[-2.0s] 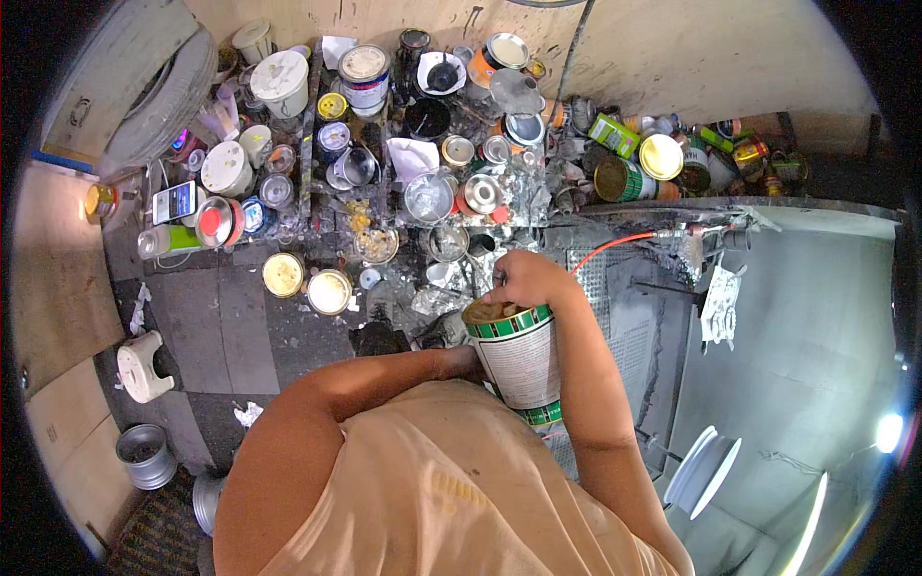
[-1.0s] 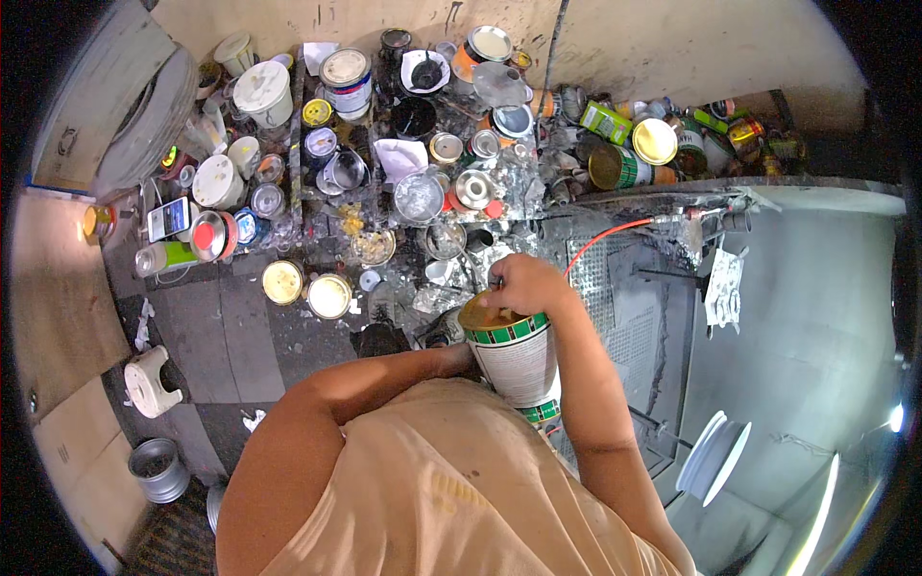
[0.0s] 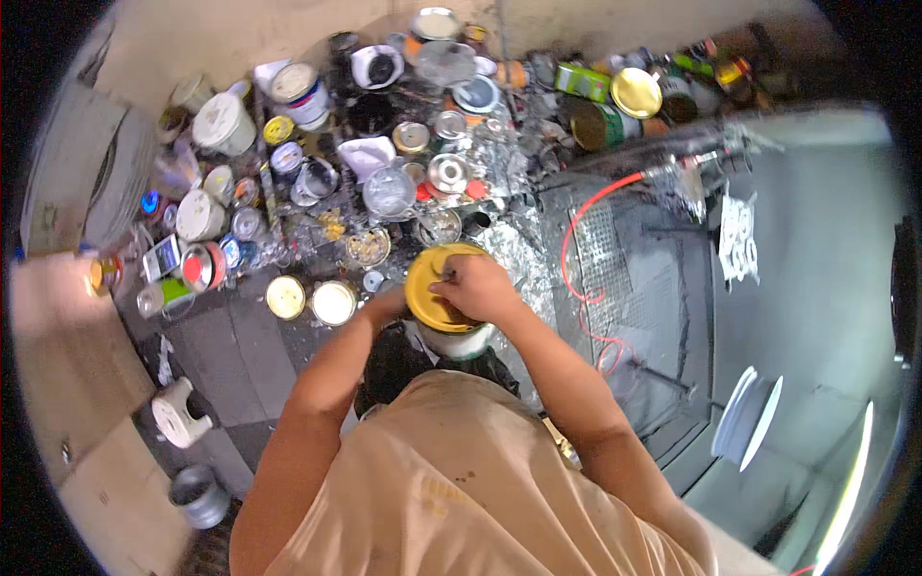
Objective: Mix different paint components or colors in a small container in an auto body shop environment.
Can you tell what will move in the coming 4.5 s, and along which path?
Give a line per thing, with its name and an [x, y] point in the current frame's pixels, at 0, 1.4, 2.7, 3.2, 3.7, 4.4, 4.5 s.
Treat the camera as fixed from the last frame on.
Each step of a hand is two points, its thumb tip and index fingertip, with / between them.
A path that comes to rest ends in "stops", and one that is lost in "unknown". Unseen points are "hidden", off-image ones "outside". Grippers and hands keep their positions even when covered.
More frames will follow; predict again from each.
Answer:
green and white can with gold lid: [449, 302] [596, 375] [659, 305] [636, 326] [567, 311] [347, 297] [328, 302]
right hand: [434, 289]/[454, 281] [594, 379]/[592, 385] [635, 313]/[628, 311] [614, 346]/[612, 342] [570, 322]/[571, 318] [364, 310]/[355, 296] [343, 313]/[337, 298]

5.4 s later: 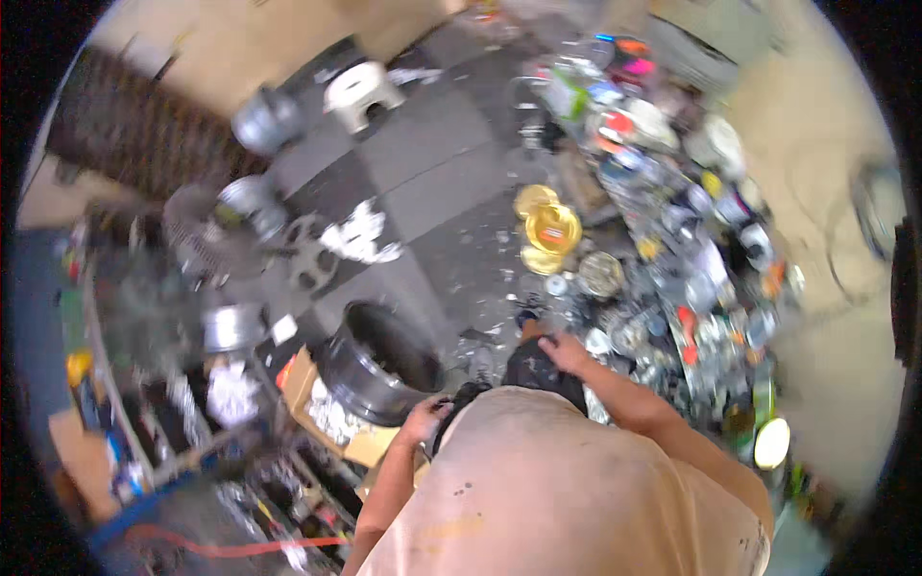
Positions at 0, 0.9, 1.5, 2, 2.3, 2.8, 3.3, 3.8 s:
spray gun with red fitting: [765, 506] [765, 506] [763, 489] [751, 512] [727, 538] [673, 533] [703, 449] [719, 348]
red air hose: [230, 552] [230, 552] [230, 552] [663, 443] [674, 507] [609, 527] [608, 459] [542, 492]
left hand: [450, 407]/[449, 398] [478, 427]/[481, 418] [522, 448]/[517, 433] [642, 490]/[648, 473] [667, 525]/[687, 508] [630, 499]/[636, 489] [591, 433]/[588, 419] [544, 472]/[535, 457]
right hand: [542, 343]/[551, 340] [669, 493]/[665, 489] [769, 482]/[760, 475] [754, 503]/[758, 502] [736, 527]/[736, 524] [682, 519]/[685, 517] [693, 430]/[700, 428] [697, 340]/[706, 333]

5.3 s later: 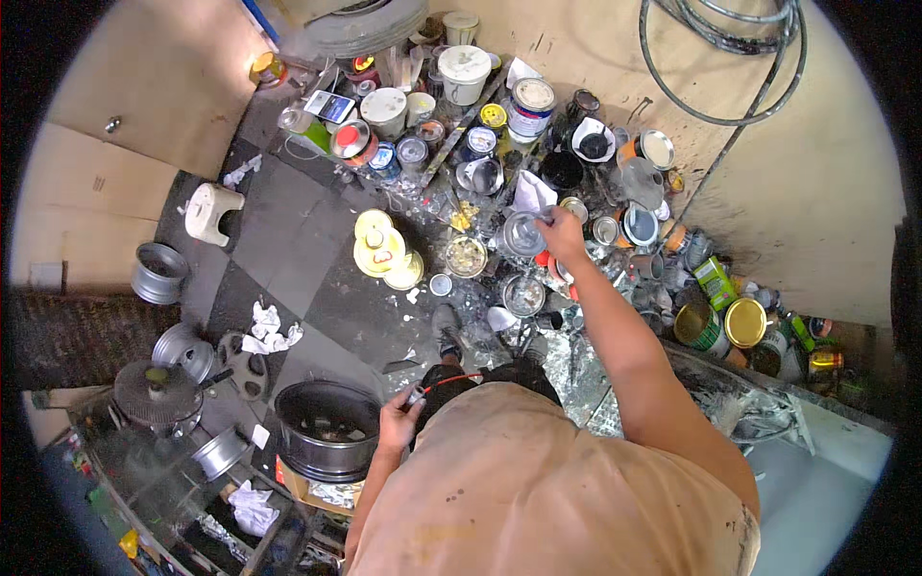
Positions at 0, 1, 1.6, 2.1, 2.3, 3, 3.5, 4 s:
red air hose: [449, 380] [435, 375] stops
flat stirring stick: [536, 219] [533, 229] stops
left hand: [423, 402]/[417, 385] [395, 387]/[391, 370] [400, 392]/[398, 375] stops

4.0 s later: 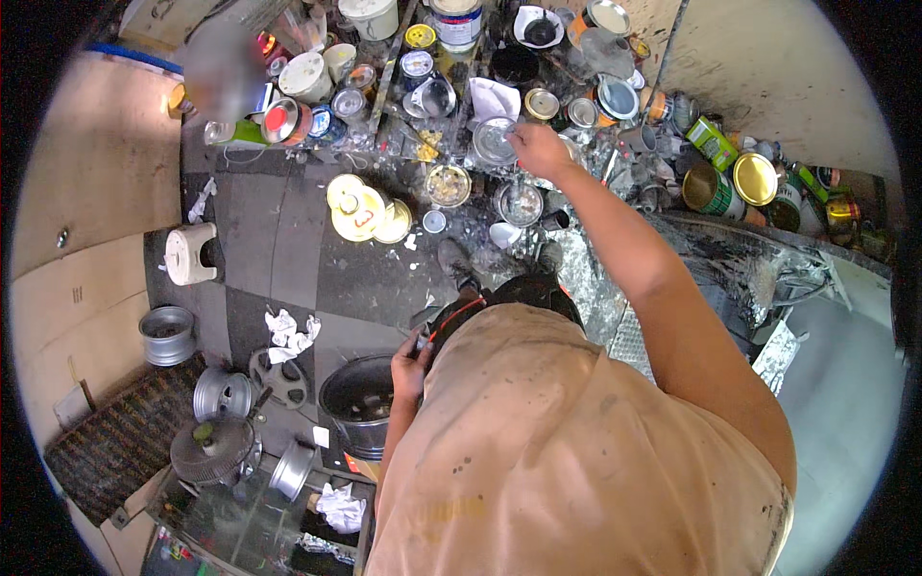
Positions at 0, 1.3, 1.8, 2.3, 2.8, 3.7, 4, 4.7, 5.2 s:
folded white paper: [494, 98] [494, 98] [494, 98] [494, 98] [494, 98] [494, 98] [494, 98] [490, 96] [450, 59]
right hand: [512, 137]/[515, 136] [507, 136]/[507, 131] [506, 135]/[511, 130] [509, 133]/[512, 130] [513, 133]/[515, 130] [512, 136]/[514, 132] [512, 139]/[513, 135] [483, 106]/[501, 100] [483, 80]/[498, 73]

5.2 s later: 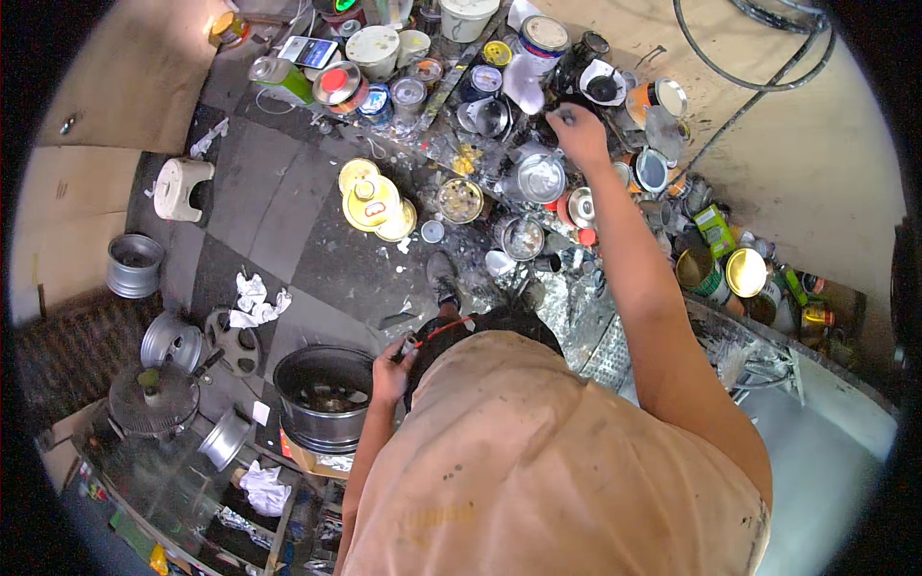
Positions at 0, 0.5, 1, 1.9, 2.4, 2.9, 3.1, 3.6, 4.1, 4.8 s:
red air hose: [444, 327] [475, 317] [432, 324] [422, 347] [423, 338] [570, 411] [581, 385] [605, 421] [599, 423] [623, 416]
silver spray gun with metal cup: hidden hidden [512, 290] [490, 298] [534, 326] [646, 349] [699, 331] [743, 313] [735, 325] [753, 390]
white cone paint strainer: [498, 262] [498, 262] [498, 262] [483, 278] [520, 308] [677, 334] [737, 326] [786, 338] [781, 347] [785, 416]
left hand: [413, 354]/[407, 338] [473, 314]/[472, 298] [488, 349]/[494, 339] [477, 364]/[481, 355] [496, 361]/[489, 350] [594, 373]/[595, 361] [615, 382]/[612, 376] [648, 397]/[648, 391] [644, 388]/[641, 388] [608, 397]/[606, 384]
right hand: [547, 116]/[560, 114] [541, 311]/[546, 308] [515, 299]/[520, 300] [478, 294]/[477, 289] [526, 339]/[525, 326] [628, 356]/[637, 338] [679, 329]/[691, 314] [724, 302]/[727, 295] [715, 315]/[718, 307] [743, 373]/[748, 370]

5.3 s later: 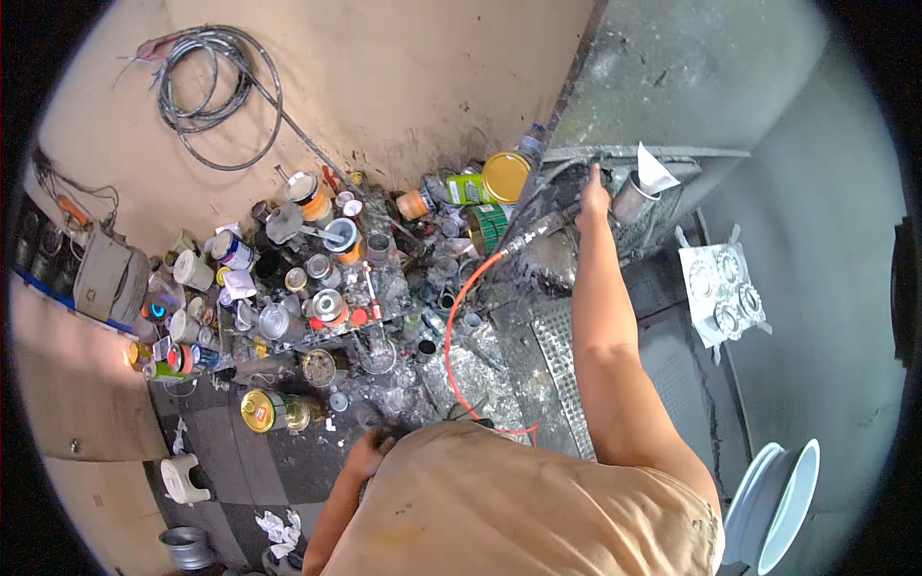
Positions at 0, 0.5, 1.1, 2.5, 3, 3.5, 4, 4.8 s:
red air hose: [448, 338] [467, 290] stops
mixing cup of silver paint: [277, 323] [277, 323] [285, 318] [459, 372] [528, 350] [585, 274] [623, 196] [632, 178]
flat stirring stick: hidden hidden hidden [463, 348] [570, 333] [613, 282] [681, 185] [616, 208]
left hand: [391, 441]/[382, 431] [339, 424]/[334, 416] [308, 336]/[276, 327] [473, 401]/[455, 353] [524, 382]/[523, 326] [582, 316]/[568, 258] [626, 234]/[596, 182] [621, 211]/[602, 162]
right hand: [597, 164]/[588, 190] [582, 196]/[584, 212] [522, 303]/[542, 290] [482, 362]/[487, 344] [615, 334]/[610, 328] [682, 260]/[671, 261] [738, 181]/[731, 183] [689, 191]/[693, 192]

